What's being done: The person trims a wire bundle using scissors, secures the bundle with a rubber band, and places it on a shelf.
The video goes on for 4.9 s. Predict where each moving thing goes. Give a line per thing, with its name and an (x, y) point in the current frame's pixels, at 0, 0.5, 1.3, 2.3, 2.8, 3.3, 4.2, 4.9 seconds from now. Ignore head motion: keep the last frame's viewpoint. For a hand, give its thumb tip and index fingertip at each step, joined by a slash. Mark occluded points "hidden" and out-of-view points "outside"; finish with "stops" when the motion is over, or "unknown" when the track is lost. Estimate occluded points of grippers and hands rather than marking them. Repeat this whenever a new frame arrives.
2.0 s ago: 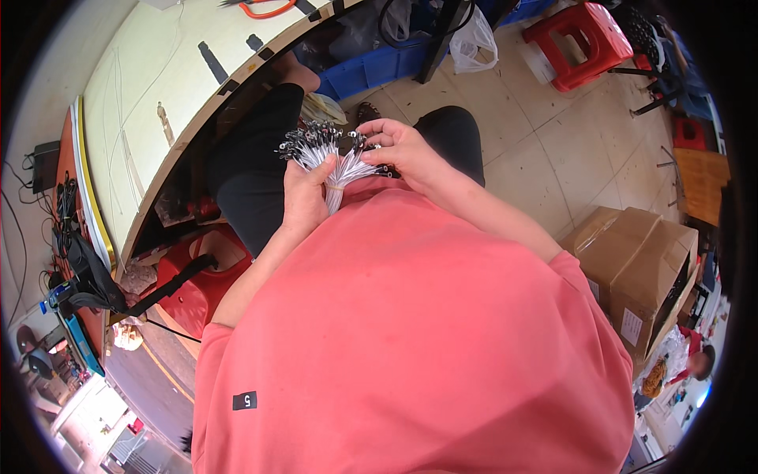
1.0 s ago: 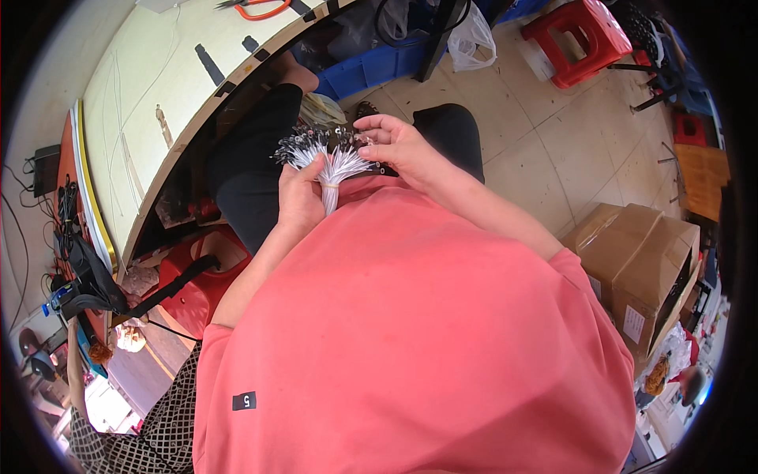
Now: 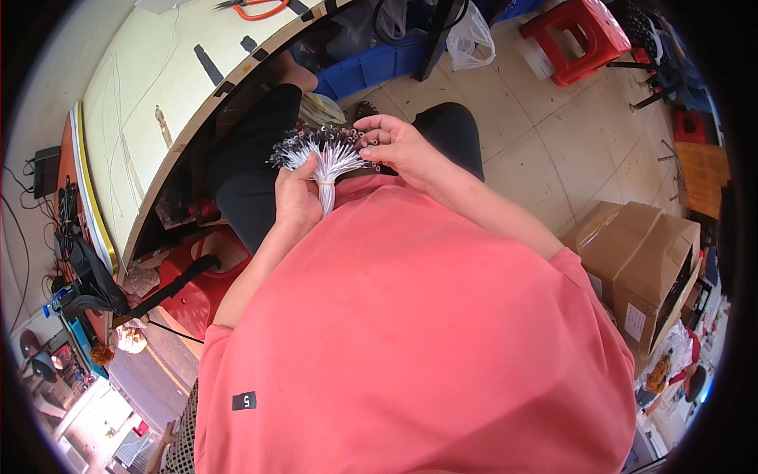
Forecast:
bundle of white wires with black ends: (326, 186) (325, 187) (322, 186) (321, 177) (360, 155) (338, 171) (229, 245) (110, 215)
left hand: (313, 155)/(312, 149) (312, 157)/(311, 149) (304, 154)/(318, 150) (311, 146)/(313, 137) (385, 166)/(345, 145) (340, 138)/(342, 123) (234, 258)/(224, 253) (121, 196)/(121, 194)
right hand: (365, 151)/(357, 127) (365, 152)/(357, 126) (359, 151)/(354, 125) (376, 140)/(372, 143) (340, 178)/(334, 180) (315, 213)/(317, 212) (304, 238)/(289, 225) outside

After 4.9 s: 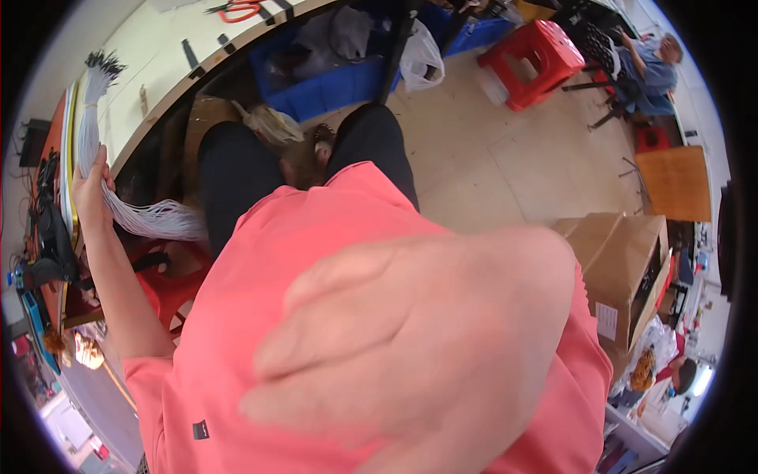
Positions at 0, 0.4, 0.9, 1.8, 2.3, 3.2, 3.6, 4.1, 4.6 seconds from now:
bundle of white wires with black ends: (91, 160) (115, 145) (120, 148) (121, 148) (119, 140) (109, 125) (113, 121) (125, 109) (126, 106)
orange-handled scissors: (235, 8) (235, 8) (235, 8) (235, 8) (235, 8) (203, 15) (141, 35) stops
left hand: (106, 144)/(105, 145) (126, 123)/(124, 130) (131, 126)/(131, 133) (131, 128)/(132, 134) (128, 121)/(128, 128) (121, 112)/(120, 114) (127, 110)/(125, 112) (135, 108)/(135, 105) (137, 110)/(136, 108)
right hand: (402, 458)/(333, 464) (443, 445)/(369, 450) (429, 267)/(381, 240) (427, 186)/(412, 159) (406, 143)/(394, 118) (214, 16)/(210, 1) (140, 27)/(146, 16) (159, 59)/(160, 60) (155, 39)/(155, 41)

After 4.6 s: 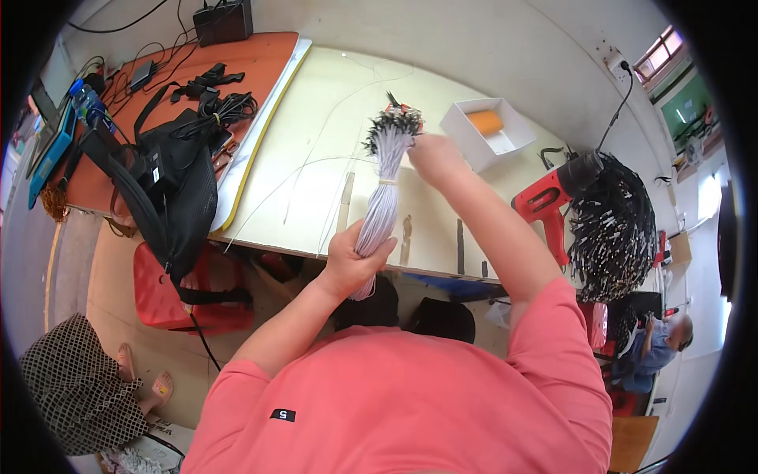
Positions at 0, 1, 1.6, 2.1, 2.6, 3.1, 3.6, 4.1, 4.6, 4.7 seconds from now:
bundle of white wires with black ends: (379, 216) (361, 222) (352, 213) (585, 351) (566, 414) (544, 454) outside outside outside outside
left hand: (392, 243)/(387, 233) (384, 244)/(378, 237) (370, 227)/(368, 230) (617, 375)/(613, 373) (619, 393)/(616, 390) (595, 428)/(592, 431) (540, 441)/(529, 441) outside outside outside
right hand: (420, 152)/(416, 151) (341, 130)/(335, 115) (485, 292)/(483, 275) (483, 384)/(545, 337) (534, 425)/(552, 403) (528, 468)/(539, 450) outside outside outside outside

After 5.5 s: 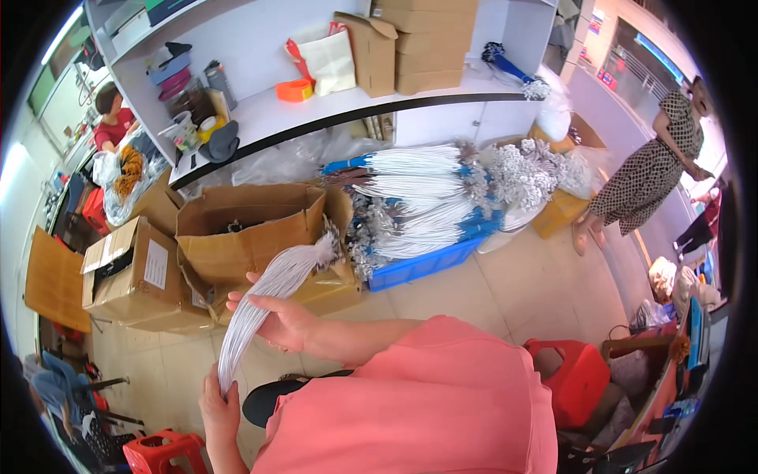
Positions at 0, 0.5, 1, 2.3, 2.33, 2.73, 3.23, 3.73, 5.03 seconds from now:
bundle of white wires with black ends: (261, 301) (252, 321) (363, 259) (247, 236) (233, 252) (143, 342) (171, 396) (197, 356) hidden
left hand: (235, 388)/(218, 365) (238, 397)/(218, 375) (236, 430)/(219, 416) outside outside outside outside outside outside
right hand: (255, 297)/(251, 274) (261, 341)/(247, 291) (362, 248)/(360, 228) (240, 224)/(229, 209) (226, 235)/(213, 226) (122, 321)/(120, 313) (135, 381)/(127, 367) (181, 345)/(173, 317) (259, 302)/(253, 301)

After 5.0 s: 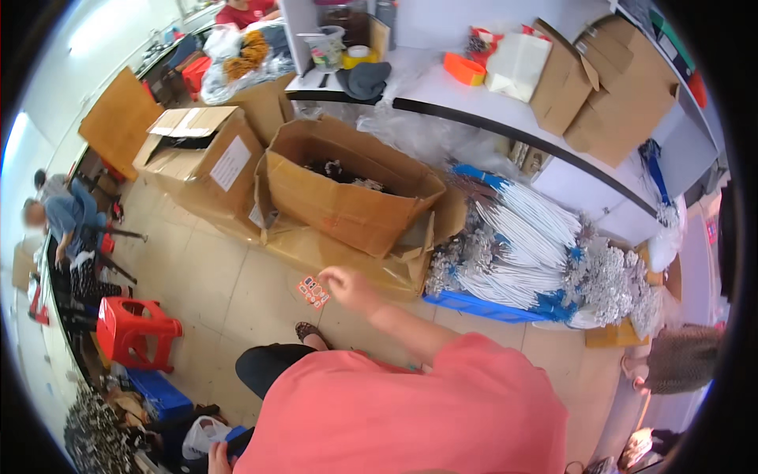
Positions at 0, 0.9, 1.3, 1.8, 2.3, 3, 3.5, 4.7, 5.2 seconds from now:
right hand: (338, 271)/(331, 265) (262, 412)/(256, 411) (263, 430)/(256, 430) (271, 439)/(263, 437) (277, 461)/(270, 462) (281, 452)/(278, 453) (277, 447)/(274, 448) unknown

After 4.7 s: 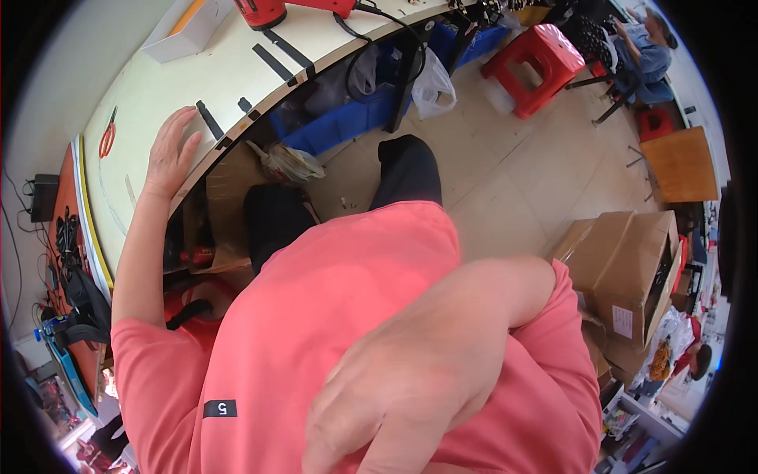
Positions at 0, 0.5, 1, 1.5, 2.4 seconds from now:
left hand: (198, 131)/(195, 109) (201, 135)/(192, 116) (160, 179)/(160, 171) (175, 212)/(175, 204) (157, 230)/(150, 221)
right hand: outside (331, 144)/(313, 137) (405, 214)/(395, 195) (414, 234)/(400, 217) (416, 198)/(406, 180)

